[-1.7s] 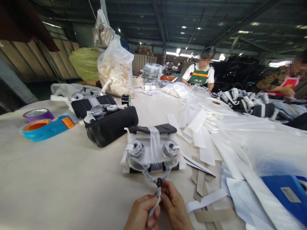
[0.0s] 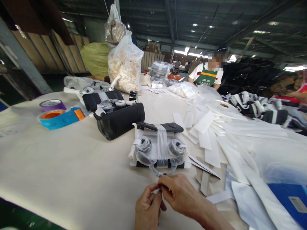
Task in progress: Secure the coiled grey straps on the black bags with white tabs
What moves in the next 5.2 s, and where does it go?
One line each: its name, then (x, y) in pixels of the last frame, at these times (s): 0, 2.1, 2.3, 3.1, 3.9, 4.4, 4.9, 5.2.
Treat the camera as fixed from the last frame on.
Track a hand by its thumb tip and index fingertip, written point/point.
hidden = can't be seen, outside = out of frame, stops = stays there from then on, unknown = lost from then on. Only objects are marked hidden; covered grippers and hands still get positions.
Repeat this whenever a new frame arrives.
left hand: (163, 187)/(162, 188) (153, 137)/(154, 132) (151, 137)/(154, 136) (146, 136)/(154, 136) (149, 136)/(154, 134) (149, 127)/(149, 121) (140, 123)/(138, 132) (137, 124)/(137, 132)

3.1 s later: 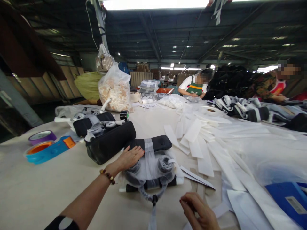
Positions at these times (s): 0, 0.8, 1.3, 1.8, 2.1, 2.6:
left hand: (136, 154)/(144, 153) (138, 154)/(144, 151) (136, 145)/(137, 139) (128, 143)/(128, 152) (126, 144)/(127, 151) (115, 159)/(117, 162)
right hand: (183, 200)/(181, 203) (179, 222)/(178, 229) unknown

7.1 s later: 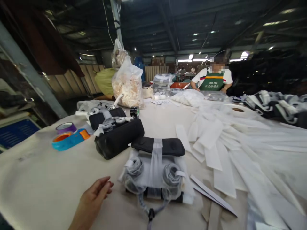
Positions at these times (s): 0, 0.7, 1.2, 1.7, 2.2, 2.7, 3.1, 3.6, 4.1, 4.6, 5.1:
black bag with wrapped coiled grey straps: (156, 170) (154, 168) (154, 168) (154, 167) (151, 166) (153, 163) (153, 164) (152, 163) (151, 163) (152, 165) (151, 166)
white foam tube: hidden outside (146, 201) (138, 195) (135, 198) (140, 198) (145, 199) (142, 197) (147, 197) (152, 197) (152, 190)
left hand: (111, 181)/(110, 178) (137, 187)/(133, 187) (138, 180)/(137, 179) (140, 177)/(138, 175) (133, 186)/(138, 179) (142, 204)/(149, 192) (142, 204)/(149, 193) (140, 203)/(148, 195) (149, 210)/(156, 201) (156, 201)/(157, 205) (155, 196)/(158, 198)

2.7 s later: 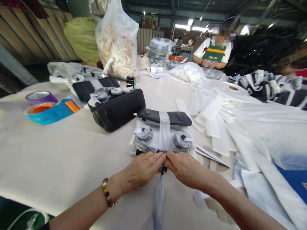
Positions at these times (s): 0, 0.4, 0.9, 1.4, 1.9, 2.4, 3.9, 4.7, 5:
black bag with wrapped coiled grey straps: (164, 134) (164, 134) (163, 134) (162, 134) (163, 135) (163, 136) (160, 139) stops
white foam tube: (165, 162) (169, 163) (165, 162) (170, 161) (175, 160) (174, 155) hidden (167, 169) (167, 169)
white paper tab with brown backing: hidden hidden hidden hidden hidden hidden hidden (250, 146) (221, 155)
left hand: (159, 167)/(165, 157) (158, 167)/(164, 158) (155, 167)/(162, 160) (165, 171)/(171, 164) (172, 164)/(173, 167) (172, 160)/(174, 161) (175, 166)/(172, 158) (219, 159)/(225, 157) (215, 156)/(219, 150)
right hand: (166, 159)/(168, 165) (178, 163)/(173, 164) (182, 161)/(170, 163) (179, 161)/(172, 165) (184, 162)/(177, 159) (182, 152)/(179, 156) (221, 161)/(218, 160) (246, 162)/(234, 160) (228, 160)/(218, 155)

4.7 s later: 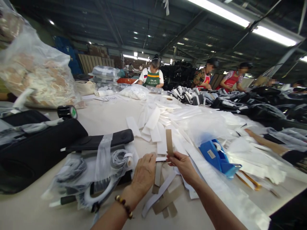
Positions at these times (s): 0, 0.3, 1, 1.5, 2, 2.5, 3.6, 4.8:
white paper tab with brown backing: (169, 142) (158, 157) (161, 159) (160, 152) (161, 150) (160, 165) (161, 178) (165, 181)
left hand: (151, 163)/(156, 158) (150, 160)/(155, 153) (149, 161)/(155, 155) (151, 153)/(152, 155) (154, 162)/(153, 150) (161, 163)/(161, 162) (171, 174)/(169, 174) (170, 197)/(167, 201)
right hand: (169, 156)/(165, 157) (164, 158)/(158, 158) (171, 161)/(164, 160) (172, 155)/(164, 151) (174, 153)/(166, 146) (161, 182)/(155, 184) (165, 165)/(162, 168) (167, 162)/(168, 163)

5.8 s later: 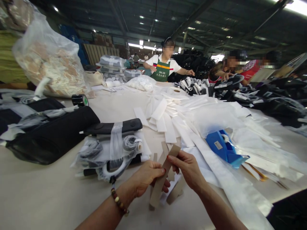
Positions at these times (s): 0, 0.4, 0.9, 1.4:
white paper tab with brown backing: (164, 175) (161, 175) (161, 175) (157, 175)
left hand: (170, 170)/(168, 175) (168, 163)/(163, 165) (166, 160)/(164, 163) (163, 162)/(162, 168)
right hand: (168, 156)/(169, 161) (169, 180)/(156, 171) (171, 182)/(156, 170) (170, 185)/(157, 177)

